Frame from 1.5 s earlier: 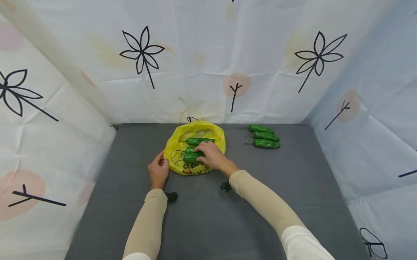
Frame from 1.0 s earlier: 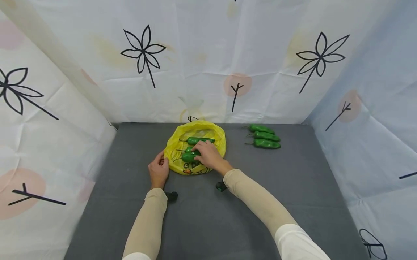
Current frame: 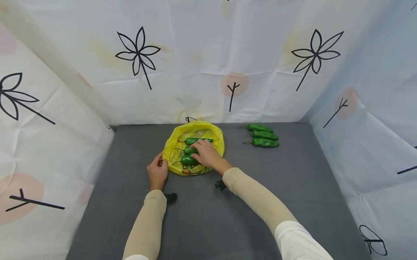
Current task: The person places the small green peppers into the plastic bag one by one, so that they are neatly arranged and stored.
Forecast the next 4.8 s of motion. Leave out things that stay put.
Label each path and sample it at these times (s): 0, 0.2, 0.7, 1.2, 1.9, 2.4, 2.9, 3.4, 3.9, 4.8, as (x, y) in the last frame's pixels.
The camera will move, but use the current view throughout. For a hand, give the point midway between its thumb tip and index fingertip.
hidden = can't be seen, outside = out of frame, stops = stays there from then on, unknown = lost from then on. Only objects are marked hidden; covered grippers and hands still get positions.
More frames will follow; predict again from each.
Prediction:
right hand: (189, 152) (190, 149) (195, 146) (199, 144) unknown

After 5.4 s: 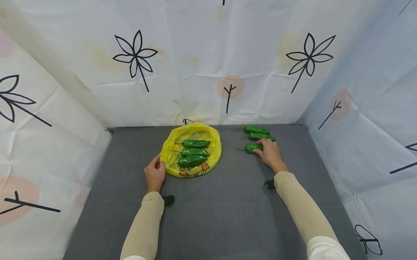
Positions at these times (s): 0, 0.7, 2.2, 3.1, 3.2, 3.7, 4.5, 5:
small green pepper: (257, 148) (250, 148) (221, 134) (203, 137) (201, 138) (194, 142) (191, 145) (191, 145)
right hand: (255, 146) (247, 146) (218, 133) (199, 137) (197, 138) (189, 141) stops

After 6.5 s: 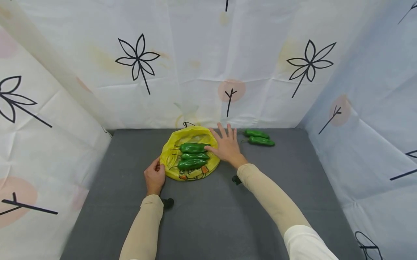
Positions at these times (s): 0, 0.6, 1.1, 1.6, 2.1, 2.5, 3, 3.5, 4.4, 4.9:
small green pepper: (261, 141) (261, 141) (261, 141) (261, 141) (261, 141) (259, 140) (259, 143) (258, 147) (251, 148) (243, 142)
right hand: (206, 138) (220, 136) (233, 138) (244, 139) (253, 139) (256, 140) (259, 142) (257, 146) (250, 147) (242, 142)

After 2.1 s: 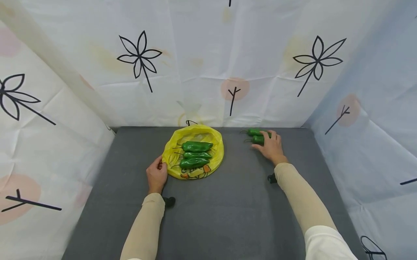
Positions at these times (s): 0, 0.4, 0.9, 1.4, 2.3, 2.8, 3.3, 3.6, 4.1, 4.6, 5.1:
small green pepper: (262, 139) (263, 140) (262, 144) (261, 147) (254, 148) (245, 142) (234, 140) (225, 142) (210, 143) (195, 147) (192, 152)
right hand: (257, 139) (260, 140) (263, 142) (261, 145) (253, 146) (245, 141) (233, 140) (224, 141) (209, 143) (195, 147) (189, 151)

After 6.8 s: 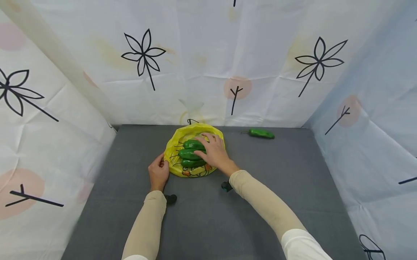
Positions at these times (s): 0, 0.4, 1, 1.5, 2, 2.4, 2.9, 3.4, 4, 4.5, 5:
small green pepper: (261, 134) (261, 134) (261, 134) (261, 134) (261, 134) (261, 134) (259, 133) (258, 135) (258, 139) (256, 142) (251, 140)

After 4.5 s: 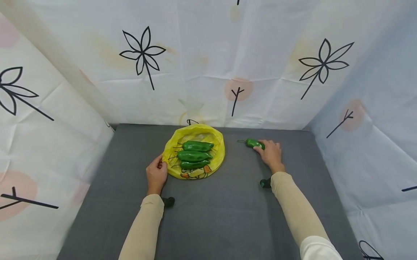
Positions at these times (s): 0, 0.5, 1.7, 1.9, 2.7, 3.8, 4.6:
small green pepper: (257, 144) (251, 142) (227, 131) (222, 131) (198, 139) (193, 147) (194, 147)
right hand: (257, 144) (251, 142) (226, 131) (220, 131) (196, 138) (191, 147) (191, 147)

